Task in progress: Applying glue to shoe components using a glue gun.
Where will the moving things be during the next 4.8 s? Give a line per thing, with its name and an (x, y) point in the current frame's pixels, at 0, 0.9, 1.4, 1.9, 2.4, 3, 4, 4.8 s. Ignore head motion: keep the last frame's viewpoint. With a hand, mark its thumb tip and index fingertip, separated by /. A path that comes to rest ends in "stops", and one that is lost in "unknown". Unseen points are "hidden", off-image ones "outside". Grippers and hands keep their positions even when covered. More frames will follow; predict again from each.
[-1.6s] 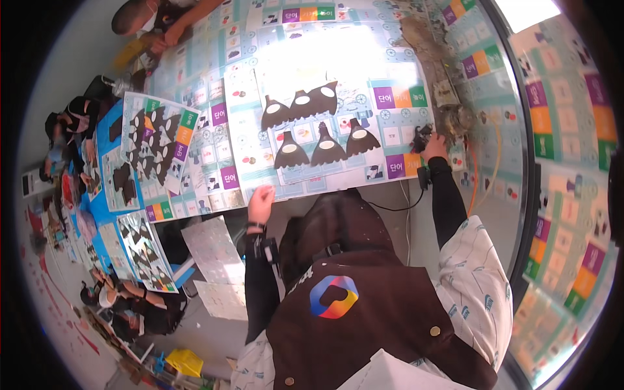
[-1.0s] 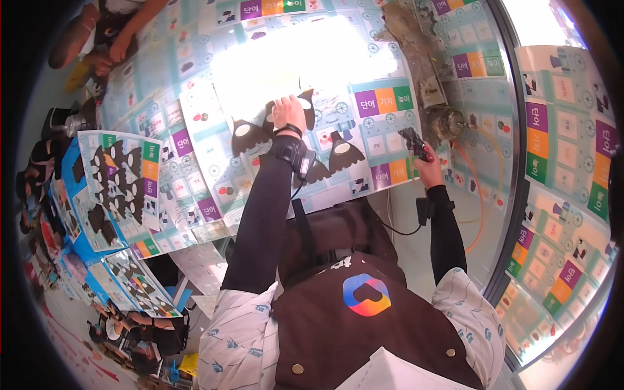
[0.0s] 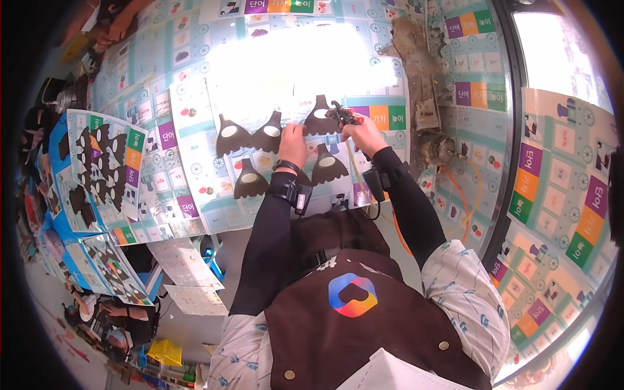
black glue spray gun with hose: (343, 116) (345, 114) (338, 119) (345, 118) (351, 119) (350, 122) (414, 140) (410, 148)
dark scalloped shoe piece with white oval: hidden hidden hidden hidden hidden hidden (353, 74) (364, 122)
left hand: (303, 140)/(305, 129) (304, 139)/(304, 127) (304, 140)/(305, 127) (304, 140)/(304, 128) (303, 139)/(304, 127) (304, 140)/(304, 127) (332, 77)/(320, 74) (361, 128)/(359, 134)
right hand: (347, 128)/(343, 127) (343, 127)/(342, 126) (342, 131)/(341, 135) (348, 130)/(348, 131) (353, 130)/(353, 131) (350, 135)/(351, 139) (412, 153)/(407, 143) (408, 159)/(403, 152)

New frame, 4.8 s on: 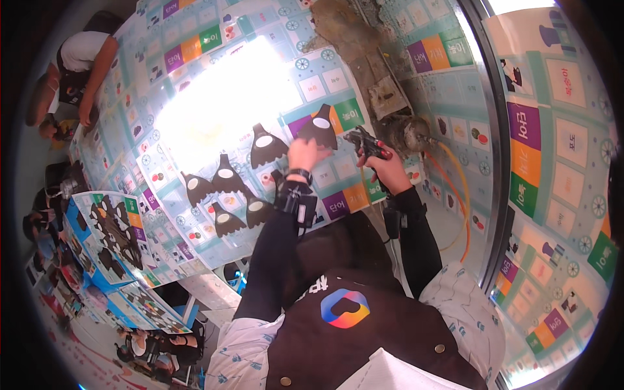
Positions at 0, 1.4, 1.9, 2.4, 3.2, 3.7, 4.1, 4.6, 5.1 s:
black glue spray gun with hose: (369, 146) (348, 143) (354, 141) (357, 140) (356, 138) (353, 142) (292, 136) (226, 125) (222, 110)
dark scalloped shoe piece with white oval: (319, 129) (329, 140) (330, 139) (330, 138) (331, 139) (329, 139) hidden hidden hidden
dark scalloped shoe piece with white oval: hidden hidden hidden hidden hidden hidden hidden (194, 128) (183, 143)
left hand: (316, 138)/(318, 144) (323, 156)/(314, 156) (323, 156)/(314, 156) (323, 157)/(314, 157) (323, 157)/(314, 157) (320, 158)/(313, 157) (209, 139)/(204, 139) (193, 130)/(193, 131) (218, 136)/(204, 132)
right hand: (368, 161)/(363, 153) (351, 155)/(345, 148) (356, 153)/(349, 145) (357, 152)/(351, 141) (357, 152)/(351, 142) (353, 156)/(349, 143) (301, 155)/(293, 148) (234, 140)/(236, 145) (226, 123)/(233, 129)

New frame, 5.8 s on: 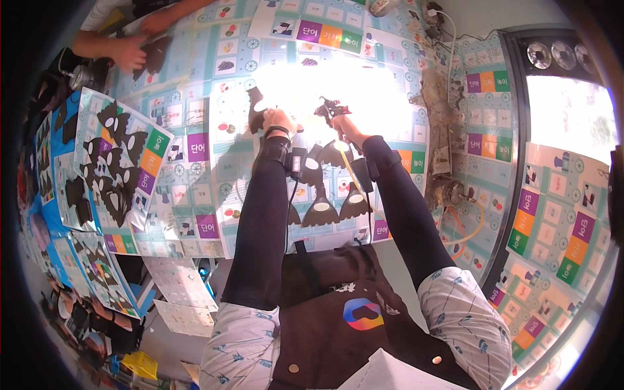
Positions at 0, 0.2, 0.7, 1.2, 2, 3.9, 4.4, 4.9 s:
black glue spray gun with hose: (332, 111) (332, 111) (340, 108) (341, 110) (336, 114) (294, 101) (293, 103) (297, 105)
left hand: (301, 126)/(286, 112) (301, 128)/(284, 112) (301, 129)/(285, 113) (300, 129)/(287, 113) (298, 126)/(285, 114) (269, 126)/(252, 123) stops
right hand: (336, 116)/(335, 127) (335, 117)/(335, 127) (338, 118)/(339, 127) (343, 119)/(343, 128) (344, 124)/(340, 132) (293, 114)/(293, 116) (290, 115)/(291, 117) (296, 116)/(297, 117)

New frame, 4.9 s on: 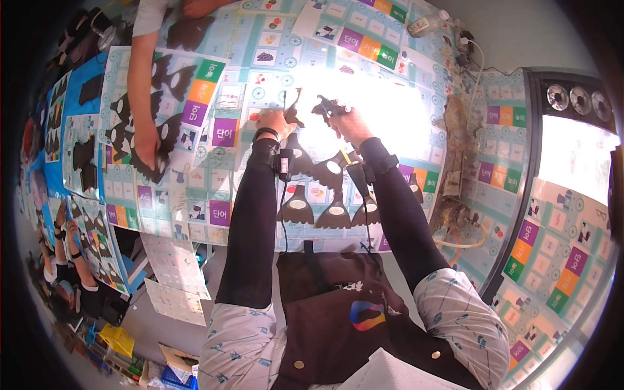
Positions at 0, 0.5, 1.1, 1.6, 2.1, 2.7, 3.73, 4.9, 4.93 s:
black glue spray gun with hose: (330, 109) (333, 108) (330, 111) (346, 104) (373, 118) (404, 142) hidden (418, 227) (418, 227)
dark scalloped shoe piece with white oval: (414, 188) (414, 188) (414, 188) (414, 188) hidden hidden (429, 202) hidden hidden
left hand: (295, 125)/(280, 118) (295, 125)/(279, 118) (294, 125)/(280, 120) (293, 125)/(279, 121) (292, 124)/(278, 123) (288, 124)/(275, 123) (255, 188)/(245, 181) (263, 286)/(262, 285) (262, 285)/(260, 284)
right hand: (327, 120)/(328, 121) (331, 121)/(329, 122) (328, 120)/(326, 118) (341, 119)/(336, 116) (374, 132)/(368, 136) (394, 154)/(393, 150) (406, 193)/(411, 188) (369, 220)/(368, 215) (369, 219)/(367, 213)

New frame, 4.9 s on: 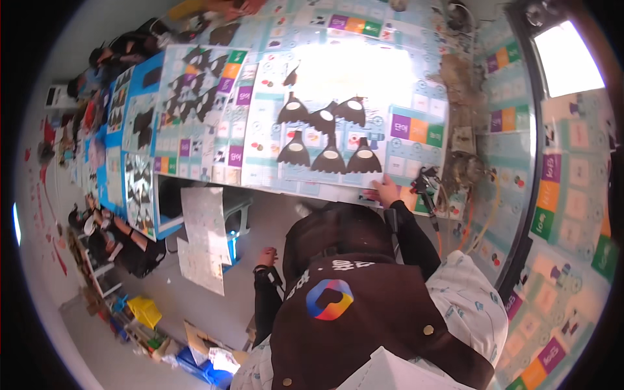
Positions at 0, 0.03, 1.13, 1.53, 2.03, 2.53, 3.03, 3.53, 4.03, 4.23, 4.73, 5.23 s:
pale printed backing sheet: (328, 122) (328, 122) (330, 133) (285, 144) (214, 182) (210, 183) (222, 201) (205, 186) (217, 185) (218, 185) (210, 182) (212, 153)
printed backing sheet with colored labels: (200, 86) (200, 86) (200, 86) (200, 86) (200, 86) (200, 86) (200, 86) (200, 86) (203, 86) (210, 84) (198, 88) (293, 112)
left hand: (275, 249)/(275, 249) (274, 247)/(274, 247) (268, 238)/(269, 238) (281, 238)/(281, 226) (255, 241)/(260, 233) (250, 239)/(255, 228) (239, 265)/(236, 254) (235, 242)/(228, 236) (234, 238)/(231, 233) (235, 239)/(231, 234) (218, 237)/(216, 232) (190, 201)/(190, 193)
right hand: (377, 181)/(378, 178) (376, 180)/(377, 176) (402, 189)/(405, 178) (366, 185)/(371, 171) (307, 183)/(307, 172) (295, 176)/(293, 168) (294, 187)/(294, 179) (257, 160)/(257, 155) (250, 92)/(250, 92) (252, 89)/(255, 89) (260, 97)/(261, 89) (365, 168)/(369, 160)

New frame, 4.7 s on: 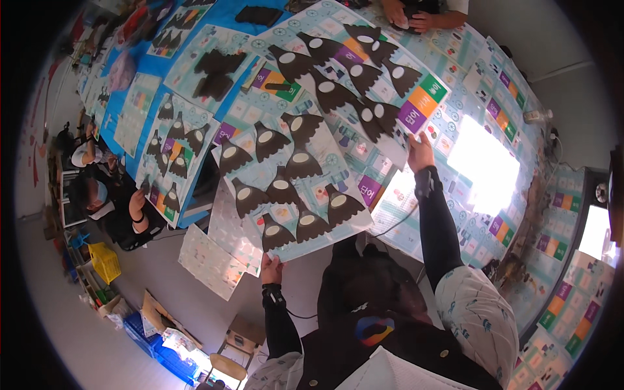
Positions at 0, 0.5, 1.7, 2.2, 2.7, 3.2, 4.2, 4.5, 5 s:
pale printed backing sheet: (288, 187) (305, 155) (309, 143) (304, 141) stops
printed backing sheet with colored labels: (353, 78) (448, 181) (464, 218) (462, 220) (450, 208) (443, 204) (445, 215) stops
dark scalloped shoe piece with white oval: (363, 35) (363, 35) (363, 35) (363, 35) (363, 35) (363, 35) (498, 206) (486, 196) (486, 196)
dark scalloped shoe piece with white oval: (403, 77) (403, 77) (403, 77) (403, 77) (403, 77) (403, 77) (403, 77) (403, 77) (447, 250)
left hand: (277, 257)/(273, 248) (245, 197)/(245, 185) (269, 96)/(264, 89) (223, 74)/(216, 75) (362, 193)/(361, 190) (388, 249)/(379, 245) (404, 255)/(401, 247) (435, 252)/(434, 244) (443, 254)/(438, 249)
right hand: (411, 137)/(414, 128) (465, 249)/(470, 243) (451, 280)/(456, 275) (450, 282)/(454, 277) (432, 268)/(432, 264) (464, 254)/(468, 256) (493, 203)/(493, 197) (493, 228)/(498, 224) (476, 278)/(485, 268)

